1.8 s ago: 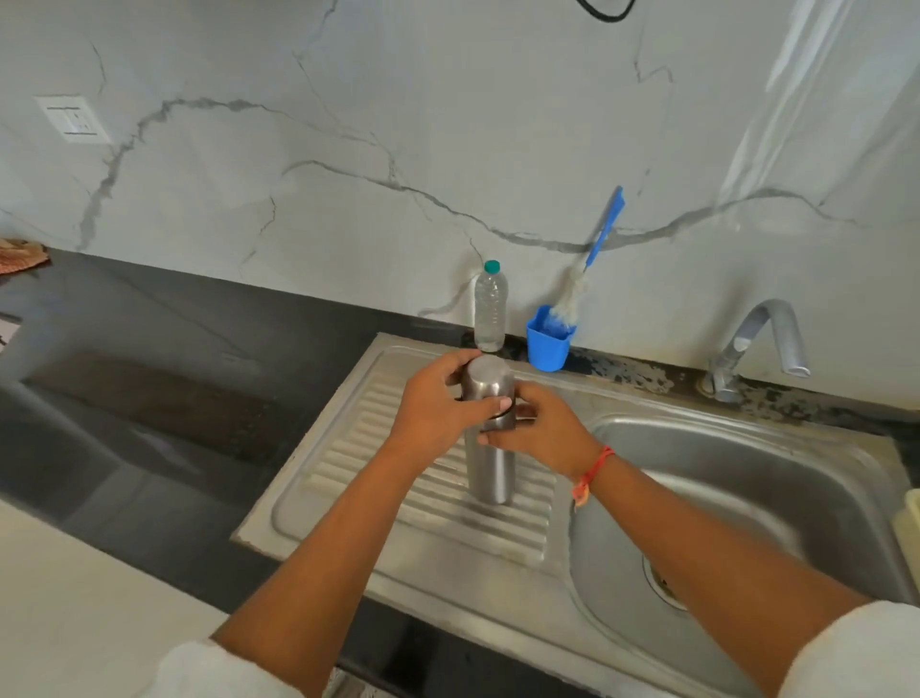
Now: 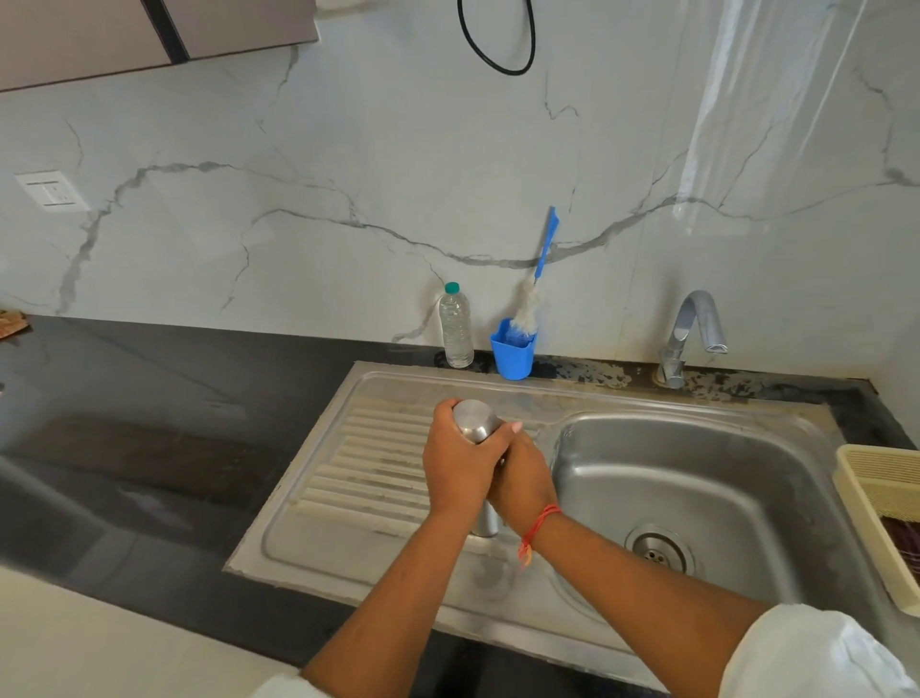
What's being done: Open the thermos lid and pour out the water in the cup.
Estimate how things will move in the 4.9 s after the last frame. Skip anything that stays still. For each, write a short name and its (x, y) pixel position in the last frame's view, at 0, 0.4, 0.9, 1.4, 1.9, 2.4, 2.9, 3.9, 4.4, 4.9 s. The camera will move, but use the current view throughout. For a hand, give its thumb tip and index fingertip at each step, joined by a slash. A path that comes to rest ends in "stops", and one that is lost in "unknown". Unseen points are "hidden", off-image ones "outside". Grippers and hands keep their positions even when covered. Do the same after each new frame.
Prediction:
stainless steel thermos body: (483, 496) (480, 497) (480, 496) (480, 498) (478, 489) (476, 486) (475, 486) (481, 492) (488, 517) (482, 514)
steel thermos cup lid: (476, 422) (473, 426) (474, 422) (472, 424) (452, 399) (379, 478) (388, 482) stops
left hand: (517, 418)/(471, 401) (491, 444)/(443, 418) (484, 452)/(459, 405) (500, 447)/(467, 394) (479, 395)/(445, 376) (397, 483)/(375, 480) (404, 495)/(379, 466) (488, 444)/(487, 400) (496, 426)/(470, 398) (526, 415)/(469, 409)
right hand: (483, 461)/(489, 436) (452, 474)/(475, 428) (454, 473)/(477, 432) (454, 473)/(478, 434) (446, 476)/(476, 428) (446, 478)/(476, 428) (447, 480)/(477, 427) (454, 487)/(472, 441) (477, 461)/(483, 455) (460, 470)/(481, 441)

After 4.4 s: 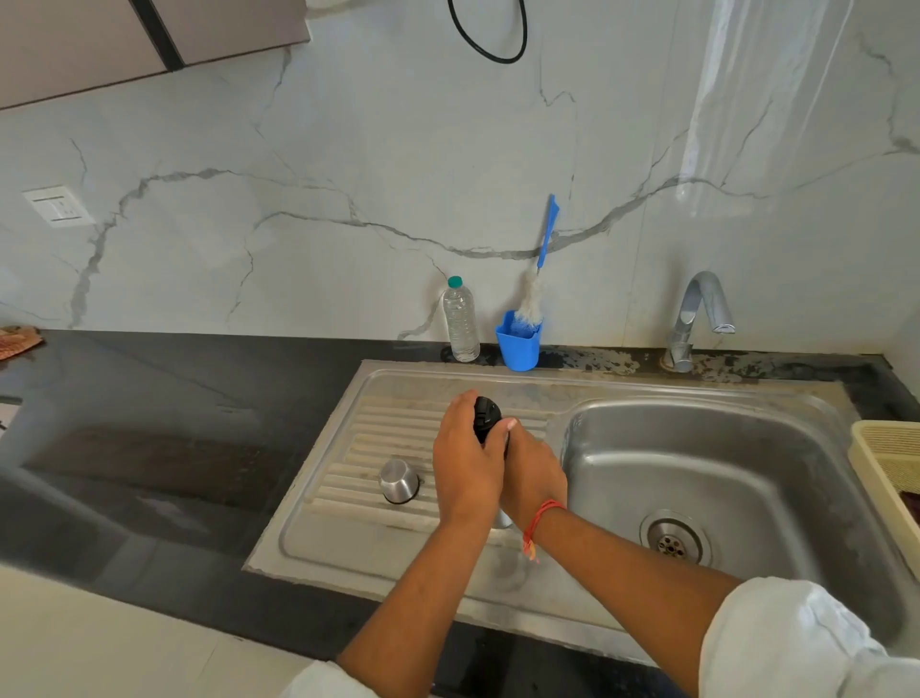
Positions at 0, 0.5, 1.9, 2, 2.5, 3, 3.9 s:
stainless steel thermos body: (500, 507) (494, 504) (495, 490) (495, 490) (494, 492) (495, 480) (495, 471)
black thermos stopper: (486, 417) (484, 414) (484, 417) (484, 419) (486, 416) (475, 407) (443, 489)
left hand: (504, 416)/(478, 390) (534, 404)/(477, 400) (528, 425)/(494, 396) (521, 438)/(495, 405) (535, 420)/(489, 389) (508, 421)/(468, 400) (466, 493)/(448, 485)
right hand: (488, 452)/(493, 445) (471, 461)/(490, 432) (465, 478)/(490, 442) stops

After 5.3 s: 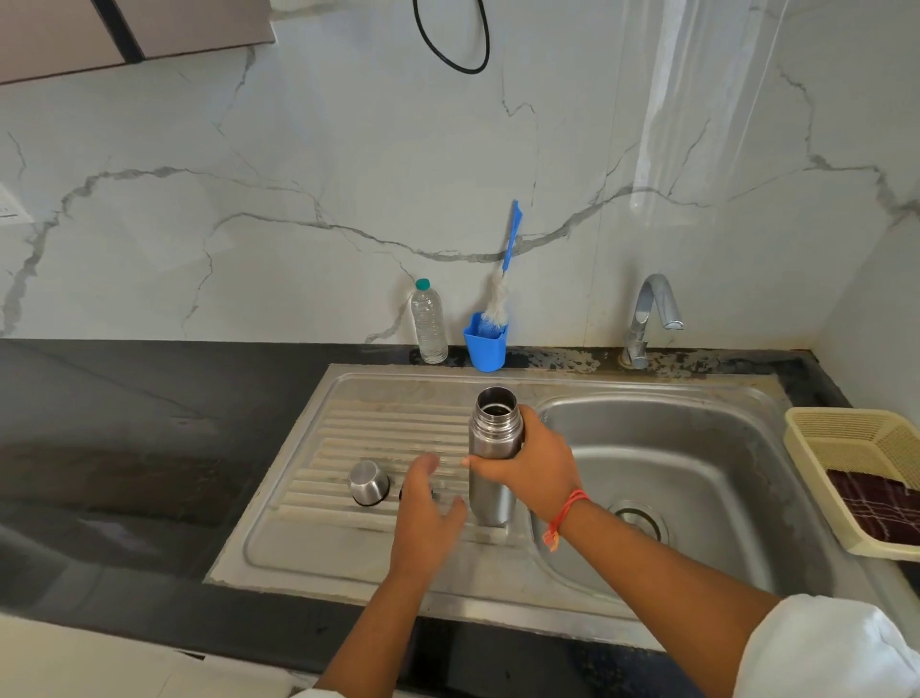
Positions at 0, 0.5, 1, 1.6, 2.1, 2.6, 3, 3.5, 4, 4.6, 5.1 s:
stainless steel thermos body: (493, 458) (575, 439) (587, 458) (570, 462) (559, 463) (553, 459) (542, 451) (531, 446) (527, 437) (522, 433) (608, 436)
left hand: (463, 498)/(437, 455) (589, 489)/(562, 429) (595, 504)/(573, 440) (566, 495)/(555, 435) (558, 493)/(556, 433) (552, 485)/(557, 429) (546, 479)/(554, 422) (535, 469)/(551, 412) (523, 455)/(554, 409) (517, 448)/(549, 406) (644, 442)/(612, 417)
right hand: (463, 461)/(493, 418) (553, 463)/(574, 412) (647, 466)/(661, 443) (691, 443)/(714, 417) (682, 459)/(704, 415) (685, 460)/(698, 423) (681, 465)/(688, 427) (674, 466)/(678, 427) (664, 469)/(667, 427) (652, 466)/(660, 432) (611, 401)/(615, 404)

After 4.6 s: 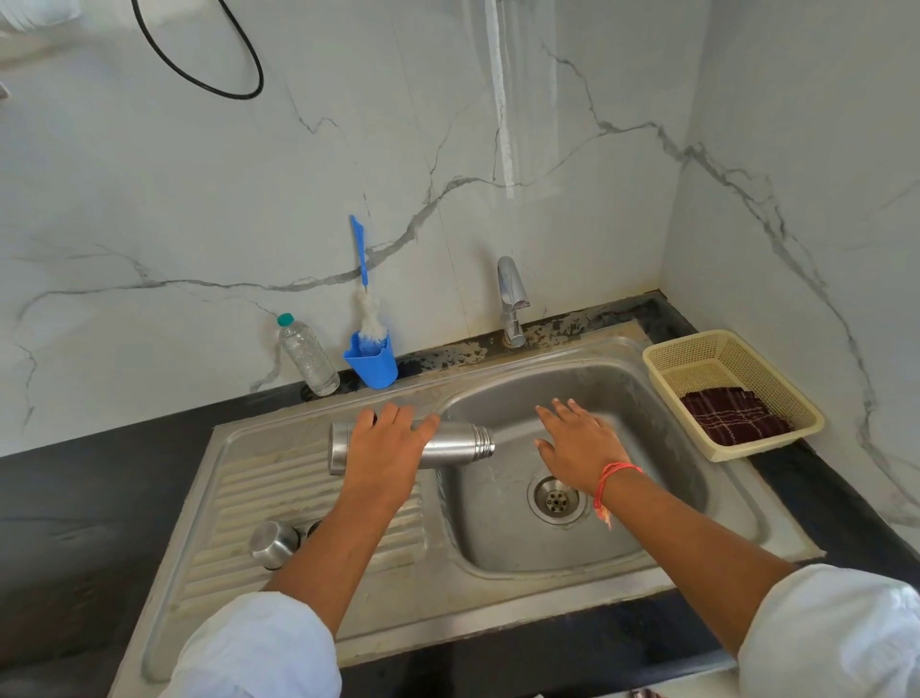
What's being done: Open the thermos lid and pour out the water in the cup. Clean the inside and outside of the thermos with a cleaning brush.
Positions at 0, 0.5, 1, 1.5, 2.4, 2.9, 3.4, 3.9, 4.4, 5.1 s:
stainless steel thermos body: (411, 446) (492, 424) (468, 403) (402, 402) (374, 415) (367, 416) (366, 419) (373, 422) (432, 419) (443, 420)
blue and white bottle brush: (367, 296) (367, 296) (367, 296) (364, 292) (344, 307) (344, 284) (344, 270) (411, 260) (491, 375) (501, 396)
left hand: (410, 462)/(431, 411) (522, 420)/(494, 404) (489, 397)/(464, 390) (424, 393)/(395, 390) (401, 408)/(367, 402) (394, 410)/(359, 403) (394, 413)/(358, 404) (399, 412)/(363, 404) (455, 408)/(417, 400) (466, 419)/(434, 404)
right hand: (539, 439)/(542, 404) (485, 390)/(495, 390) (455, 367)/(464, 366) (348, 253)/(370, 254) (325, 265)/(332, 264) (326, 223)/(335, 231) (323, 195)/(340, 207) (440, 214)/(442, 219) (553, 406)/(540, 397) (530, 427)/(521, 441)

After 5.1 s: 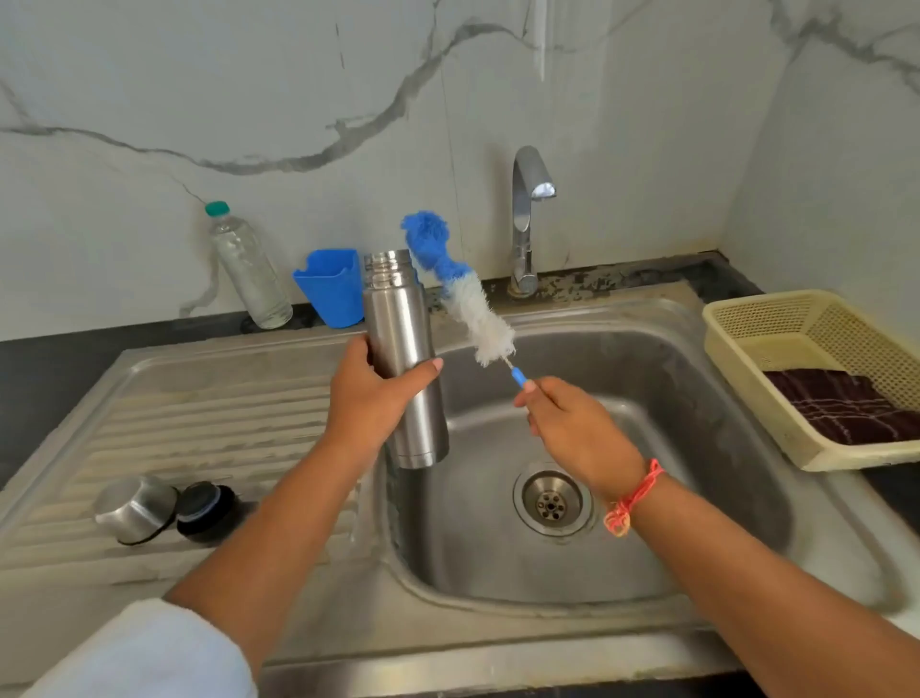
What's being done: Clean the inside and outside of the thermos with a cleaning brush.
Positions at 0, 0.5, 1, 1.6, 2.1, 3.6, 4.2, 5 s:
stainless steel thermos body: (405, 360) (389, 340) (342, 340) (301, 353) (291, 351) (366, 343) (418, 341) (342, 337)
blue and white bottle brush: (496, 345) (512, 344) (553, 313) (565, 349) (573, 349) (544, 386) (551, 392) (490, 392)
left hand: (439, 362)/(396, 338) (431, 360)/(380, 320) (374, 374)/(319, 312) (324, 381)/(273, 322) (303, 385)/(298, 311) (367, 372)/(399, 313) (415, 374)/(440, 313) (377, 308)/(393, 317)
right hand: (532, 387)/(516, 407) (544, 383)/(536, 376) (588, 343)/(586, 364) (614, 365)/(628, 394) (626, 365)/(611, 361) (578, 383)/(586, 412) (568, 391)/(577, 431) (532, 416)/(539, 406)

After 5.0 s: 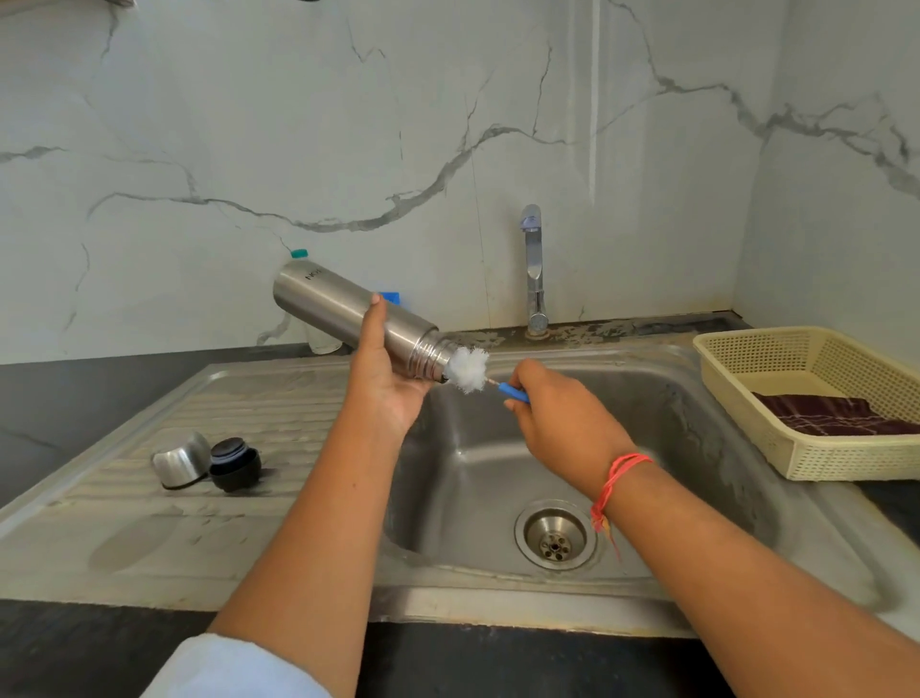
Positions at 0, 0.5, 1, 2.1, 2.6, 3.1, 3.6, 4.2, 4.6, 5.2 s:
stainless steel thermos body: (362, 319) (365, 302) (346, 332) (341, 345) (339, 319) (353, 318) (370, 319) (346, 341) (313, 328) (333, 330)
blue and white bottle brush: (474, 373) (464, 378) (462, 379) (453, 384) (453, 393) (463, 375) (464, 385) (468, 369) (433, 394) (454, 403)
left hand: (389, 294)/(407, 316) (364, 298)/(387, 313) (371, 295)/(384, 321) (361, 303)/(384, 323) (378, 309)/(375, 320) (363, 306)/(377, 321) (366, 316)/(381, 328) (385, 311)/(390, 325) (346, 307)/(354, 313) (371, 316)/(375, 326)
right hand: (510, 397)/(518, 391) (492, 393)/(494, 428) (505, 398)/(512, 400) (485, 391)/(499, 416) (481, 422)/(494, 420) (491, 385)/(488, 415) (483, 397)/(489, 436) (508, 376)/(514, 386) (469, 400)/(471, 443) (483, 406)/(489, 451)

